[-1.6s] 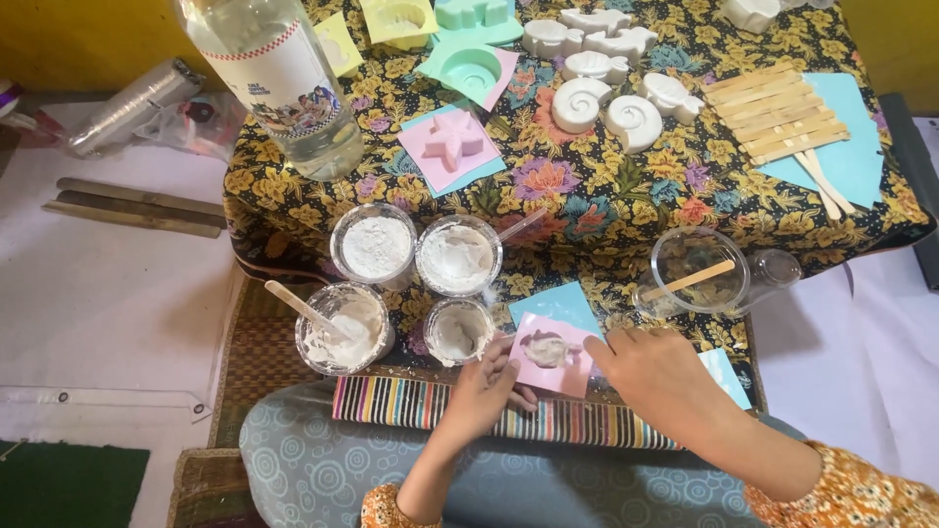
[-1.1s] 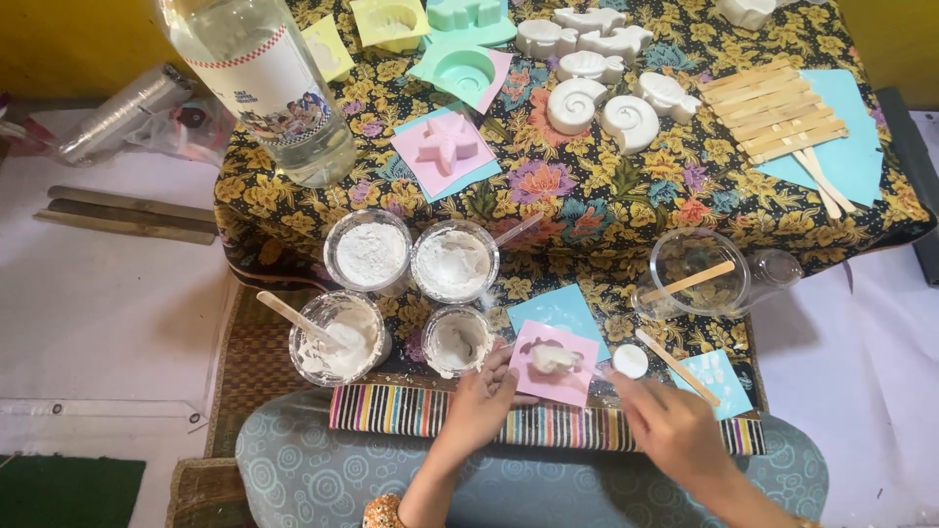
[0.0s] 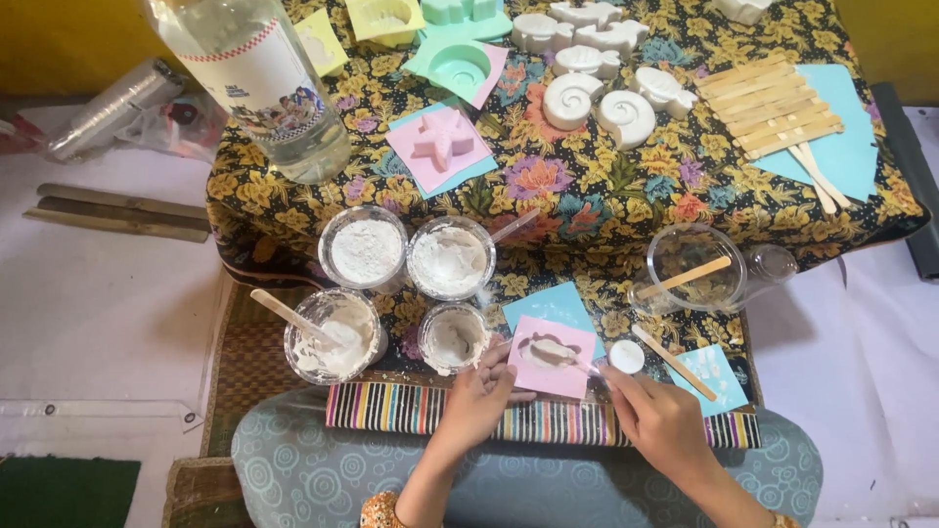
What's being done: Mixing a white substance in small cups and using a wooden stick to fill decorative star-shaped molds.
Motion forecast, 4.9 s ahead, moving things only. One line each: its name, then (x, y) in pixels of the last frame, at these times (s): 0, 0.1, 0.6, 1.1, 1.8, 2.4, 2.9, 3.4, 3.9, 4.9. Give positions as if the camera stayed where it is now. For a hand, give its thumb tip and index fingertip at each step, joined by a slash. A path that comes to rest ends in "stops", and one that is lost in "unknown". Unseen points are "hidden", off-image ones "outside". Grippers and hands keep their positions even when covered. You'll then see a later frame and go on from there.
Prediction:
small clear plastic cup of white paste: (453, 337) (453, 337) (453, 337) (453, 337) (453, 337) (474, 375) (481, 397) (520, 377) (526, 365) (530, 366)
clear plastic spoon: (575, 361) (577, 362) (581, 366) (586, 366) (588, 367) (503, 368) (487, 391) (523, 381) (547, 367) (559, 395)
left hand: (518, 370)/(523, 351) (516, 371)/(521, 353) (518, 371)/(516, 349) (517, 370)/(525, 352) (503, 393)/(503, 380) (501, 375)/(451, 337) (504, 369)/(502, 354) (511, 377)/(517, 348) (524, 331)/(537, 330) (513, 361)/(535, 332)
right hand: (613, 388)/(604, 367) (616, 392)/(607, 370) (623, 397)/(615, 377) (620, 396)/(615, 375) (621, 391)/(615, 378) (552, 386)/(547, 379) (502, 412)/(516, 402) (551, 374)/(541, 370) (554, 375)/(535, 378) (589, 398)/(562, 388)

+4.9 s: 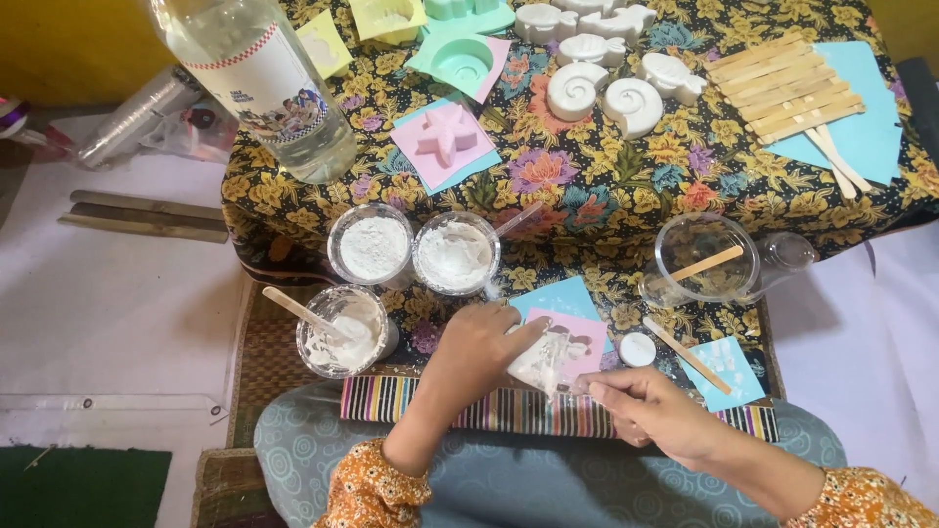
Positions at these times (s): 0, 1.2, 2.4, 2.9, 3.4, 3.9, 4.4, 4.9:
small clear plastic cup of white paste: (536, 359) (460, 359) stops
clear plastic spoon: (566, 389) (599, 362) (594, 359) (596, 356) (592, 355) (599, 360) (607, 356) (598, 347)
left hand: (519, 355)/(539, 325) (497, 419)/(496, 424) (527, 355)/(531, 342) (529, 355)/(533, 346) (528, 353)/(530, 339) stops
right hand: (596, 391)/(570, 382) (639, 391)/(628, 369) (630, 385)/(625, 366) (624, 378)/(621, 368) (625, 382)/(620, 364) (629, 382)/(625, 368) (648, 375)/(642, 369) (648, 354)/(644, 354)

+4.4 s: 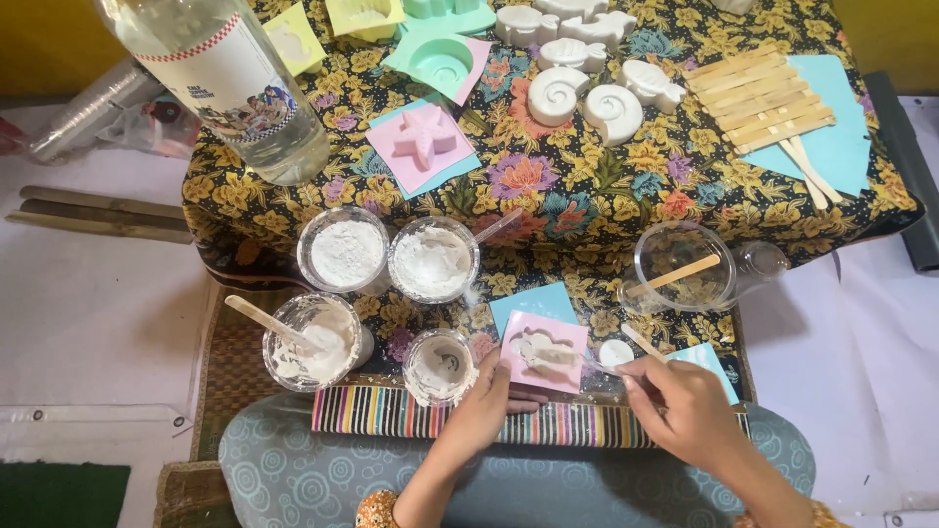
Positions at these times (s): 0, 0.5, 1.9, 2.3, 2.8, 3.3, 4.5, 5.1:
small clear plastic cup of white paste: (440, 367) (440, 367) (440, 367) (440, 367) (440, 367) (440, 367) (441, 370) (466, 415)
clear plastic spoon: (588, 364) (580, 355) (578, 353) (575, 350) (575, 349) (573, 349) (497, 383) (465, 426)
left hand: (507, 363)/(508, 346) (507, 363)/(506, 342) (507, 365)/(517, 349) (508, 366)/(514, 346) (508, 366)/(514, 347) (509, 365)/(513, 346) (476, 388)/(433, 347) (479, 391)/(440, 372)
right hand: (629, 384)/(624, 376) (630, 362)/(626, 363) (620, 371)/(609, 362) (617, 362)/(610, 360) (619, 364)/(607, 356) (611, 359)/(601, 352) (553, 409)/(539, 396) (468, 456)/(484, 440)

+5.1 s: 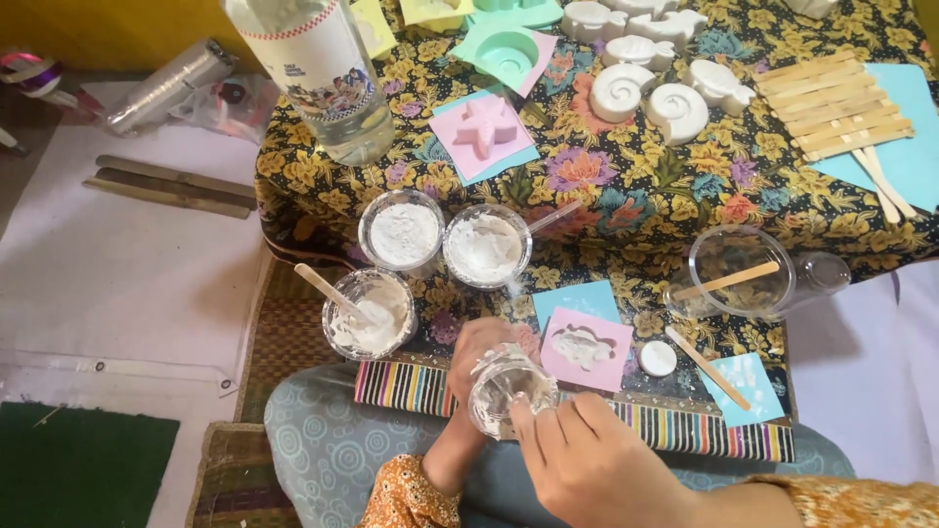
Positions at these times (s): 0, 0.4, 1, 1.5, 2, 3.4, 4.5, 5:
small clear plastic cup of white paste: (509, 392) (527, 384) (541, 353) (552, 392) (548, 365) (489, 341) stops
clear plastic spoon: (514, 397) (548, 395) (580, 377) (594, 384) (598, 356) (616, 357) (618, 356) (616, 349)
left hand: (524, 370)/(488, 348) (550, 369)/(509, 344) (509, 318)/(521, 312) (555, 422)/(571, 368) (516, 360)/(544, 342) (511, 372)/(466, 324) (557, 349)/(565, 329) (556, 351)/(562, 325)
right hand: (516, 425)/(530, 413) (592, 414)/(569, 384) (617, 388)/(596, 373) (627, 377)/(618, 373) (651, 387)/(614, 368) (654, 389)/(643, 367) (653, 388)/(647, 368) (644, 386)/(640, 365)

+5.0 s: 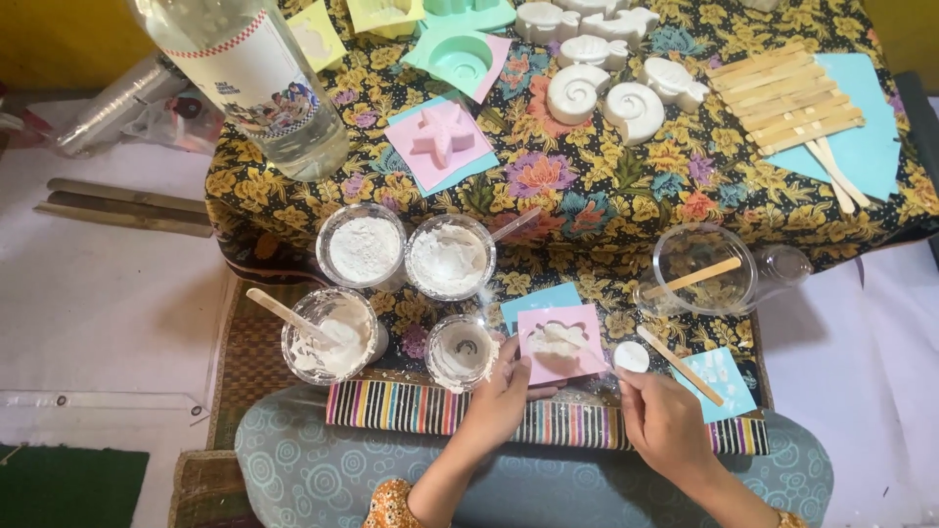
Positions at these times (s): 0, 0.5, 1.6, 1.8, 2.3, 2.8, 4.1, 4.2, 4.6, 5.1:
clear plastic spoon: (591, 353) (595, 343) (594, 334) (595, 333) (610, 337) (589, 344) (588, 347) (586, 346) (576, 338) (585, 342)
left hand: (529, 362)/(536, 334) (539, 365)/(527, 331) (538, 363)/(519, 326) (538, 364)/(519, 334) (539, 353)/(547, 353) (533, 355)/(503, 339) (543, 359)/(558, 361) (541, 354)/(556, 366) (541, 359)/(558, 360) (542, 358)/(554, 370)
right hand: (621, 389)/(616, 369) (629, 373)/(623, 357) (635, 352)/(627, 345) (635, 347)/(626, 345) (647, 370)/(644, 356) (622, 386)/(622, 368) (633, 371)/(628, 379) (621, 370)/(619, 372) (605, 353)/(604, 357) (621, 365)/(617, 370)

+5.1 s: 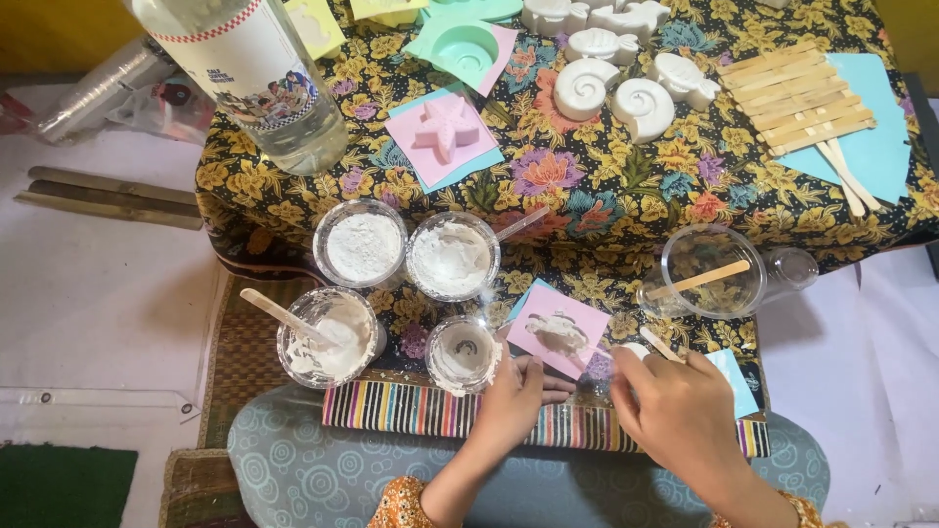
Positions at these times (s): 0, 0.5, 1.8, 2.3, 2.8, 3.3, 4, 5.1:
small clear plastic cup of white paste: (464, 353) (464, 353) (464, 353) (464, 353) (464, 353) (464, 353) (475, 371) (534, 394)
clear plastic spoon: (590, 345) (596, 342) (584, 338) (585, 341) (601, 332) (602, 345) (517, 378) (550, 404)
left hand: (545, 360)/(557, 373) (543, 358)/(550, 357) (543, 361)/(564, 369) (545, 360)/(558, 364) (549, 361)/(503, 325) (547, 358)/(502, 325) (489, 395)/(468, 345) (535, 364)/(517, 352)
right hand: (627, 369)/(622, 374) (630, 377)/(627, 359) (618, 351)/(612, 352) (621, 356)/(616, 364) (649, 358)/(637, 356) (639, 352)/(629, 357) (572, 410)/(557, 394) (586, 449)/(549, 415)

